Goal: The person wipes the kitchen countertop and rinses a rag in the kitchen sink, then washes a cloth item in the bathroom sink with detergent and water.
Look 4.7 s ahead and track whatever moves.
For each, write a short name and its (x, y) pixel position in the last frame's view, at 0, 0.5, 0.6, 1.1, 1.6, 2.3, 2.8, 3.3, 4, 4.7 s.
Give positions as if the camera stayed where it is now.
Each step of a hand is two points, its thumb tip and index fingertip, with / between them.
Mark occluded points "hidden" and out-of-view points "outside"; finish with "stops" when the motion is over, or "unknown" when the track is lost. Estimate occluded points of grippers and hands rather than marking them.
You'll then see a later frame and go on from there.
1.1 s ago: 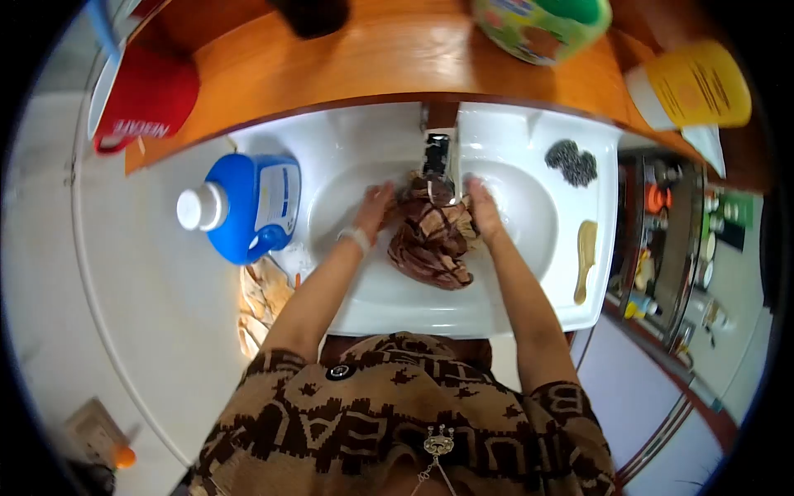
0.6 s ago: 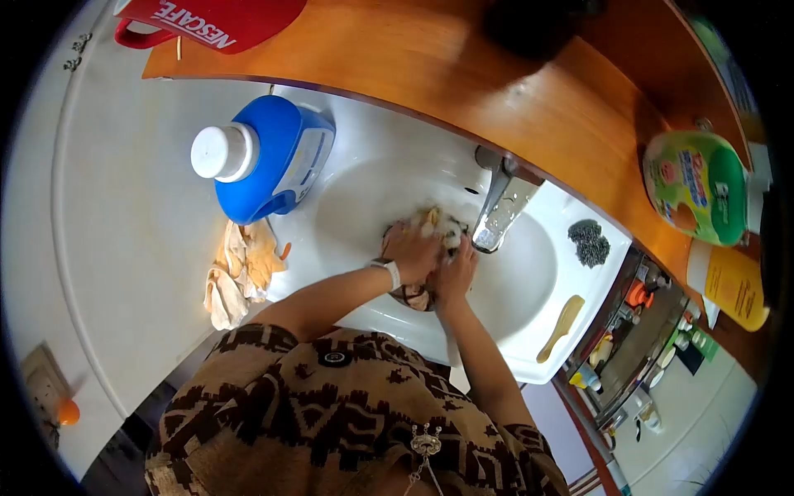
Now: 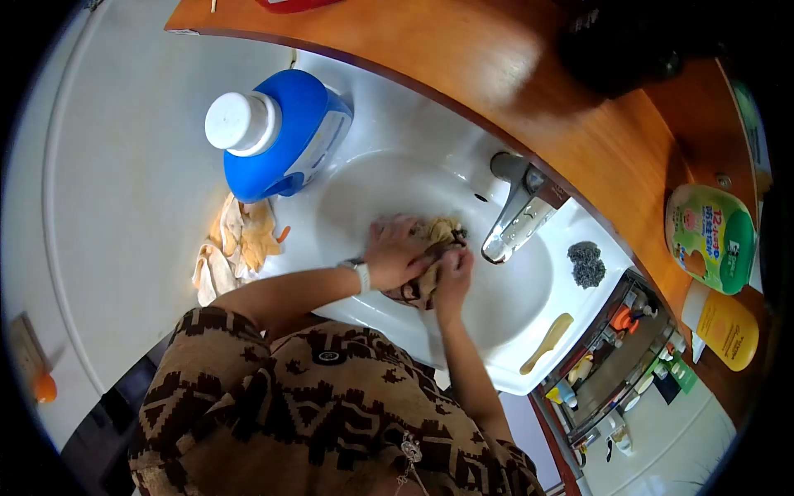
brown patterned cloth: (422, 263) (420, 257) (419, 252) (422, 246) (419, 249) (424, 250) (420, 254) (429, 254) (427, 258) (422, 251)
left hand: (426, 263)/(423, 244) (442, 213)/(437, 212) (451, 204)/(445, 204) (431, 230)/(431, 217) (424, 254)/(418, 238) (438, 217)/(435, 210) (441, 219)/(439, 211) (418, 267)/(426, 244) (431, 239)/(431, 225) (441, 208)/(437, 210)
right hand: (449, 256)/(452, 252) (459, 213)/(461, 215) (468, 208)/(460, 212) (444, 222)/(460, 209) (440, 244)/(451, 233) (453, 216)/(447, 213) (440, 211)/(448, 201) (420, 261)/(442, 240) (445, 242)/(451, 225) (453, 212)/(452, 216)

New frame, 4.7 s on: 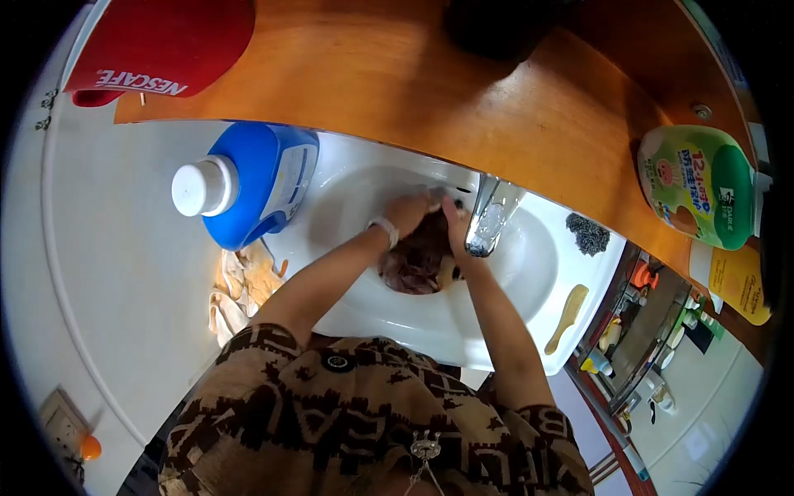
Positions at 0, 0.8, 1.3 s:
left hand: (428, 208)/(426, 211) (428, 208)/(422, 209) (422, 242)/(421, 215)
right hand: (442, 210)/(442, 213) (437, 211)/(446, 213) (426, 235)/(435, 215)

